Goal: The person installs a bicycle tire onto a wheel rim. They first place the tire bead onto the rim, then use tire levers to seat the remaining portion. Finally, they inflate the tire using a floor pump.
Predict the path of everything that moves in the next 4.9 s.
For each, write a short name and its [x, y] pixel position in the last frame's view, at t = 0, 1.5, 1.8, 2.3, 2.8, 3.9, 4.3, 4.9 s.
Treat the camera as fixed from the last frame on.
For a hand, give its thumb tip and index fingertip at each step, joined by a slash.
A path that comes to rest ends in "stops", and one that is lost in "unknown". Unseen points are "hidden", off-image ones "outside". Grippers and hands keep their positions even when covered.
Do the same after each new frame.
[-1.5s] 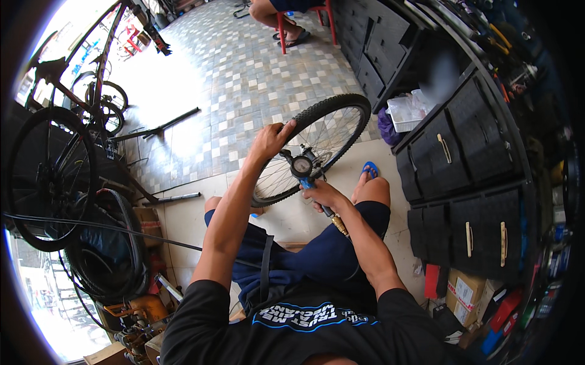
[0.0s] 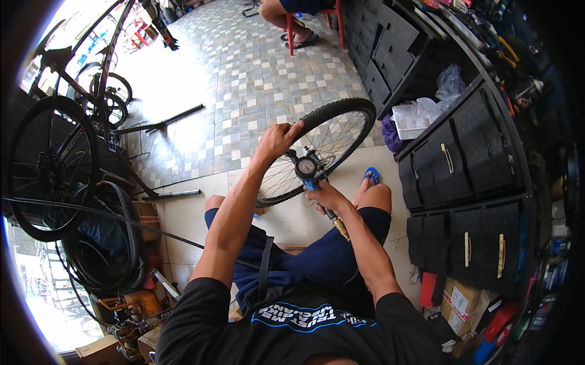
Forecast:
left hand: [301, 122]/[288, 138] [296, 119]/[283, 136] [295, 118]/[282, 136] [294, 117]/[282, 134] [293, 117]/[280, 135] [306, 134]/[283, 129] stops

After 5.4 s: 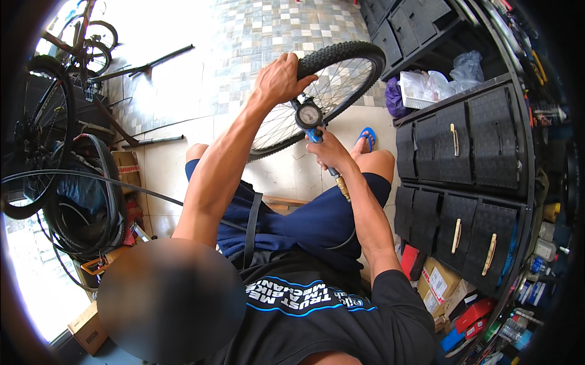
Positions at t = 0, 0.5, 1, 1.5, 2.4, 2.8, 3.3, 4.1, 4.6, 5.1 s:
bicycle wheel with knobby black tire: [314, 101] [313, 101] [311, 103] [305, 104] [308, 117] [313, 116] [328, 112] [328, 100] [333, 99] [335, 100]
blue tire inflator with gauge and hose: [312, 126] [311, 127] [308, 131] [310, 138] [356, 174] [357, 173] [345, 167] [500, 318] [486, 318] [504, 321]
left hand: [316, 77]/[291, 70] [315, 78]/[289, 71] [309, 83]/[284, 76] [292, 102]/[281, 96] [341, 150]/[328, 133] [340, 154]/[323, 131] [329, 149]/[314, 137] [317, 57]/[306, 69] [326, 56]/[312, 70] [328, 58]/[314, 73]
right hand: [310, 147]/[310, 140] [310, 148]/[308, 141] [308, 151]/[308, 143] [310, 161]/[308, 150] [358, 196]/[360, 192] [357, 197]/[356, 191] [344, 189]/[344, 178] [495, 300]/[492, 306] [481, 299]/[479, 304] [521, 262]/[526, 262]

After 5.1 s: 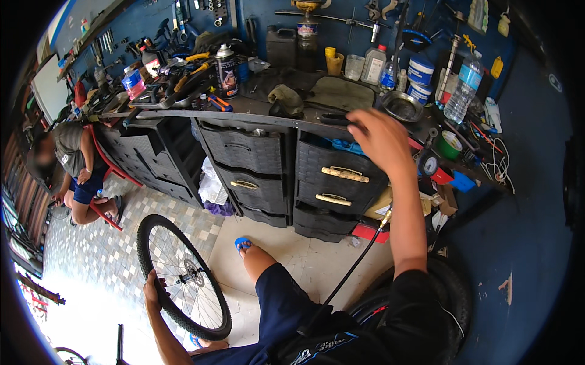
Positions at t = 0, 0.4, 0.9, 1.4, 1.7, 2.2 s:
bicycle wheel with knobby black tire: [185, 277] [185, 276] [184, 276] [178, 288] [174, 297] [169, 299]
flat black hand tool: [340, 120] [353, 93] hidden hidden hidden hidden
small valve cap: hidden hidden [337, 123] [204, 186] [167, 291] [171, 311]
left hand: [152, 270]/[162, 280] [150, 273]/[161, 283] [151, 274]/[163, 285] [153, 289]/[170, 299] [149, 306]/[170, 310] [150, 312]/[170, 315]
right hand: [352, 134]/[356, 123] [345, 95]/[350, 89] [342, 123]/[342, 120] [213, 186]/[212, 181] [171, 290]/[168, 288] [171, 309]/[172, 307]

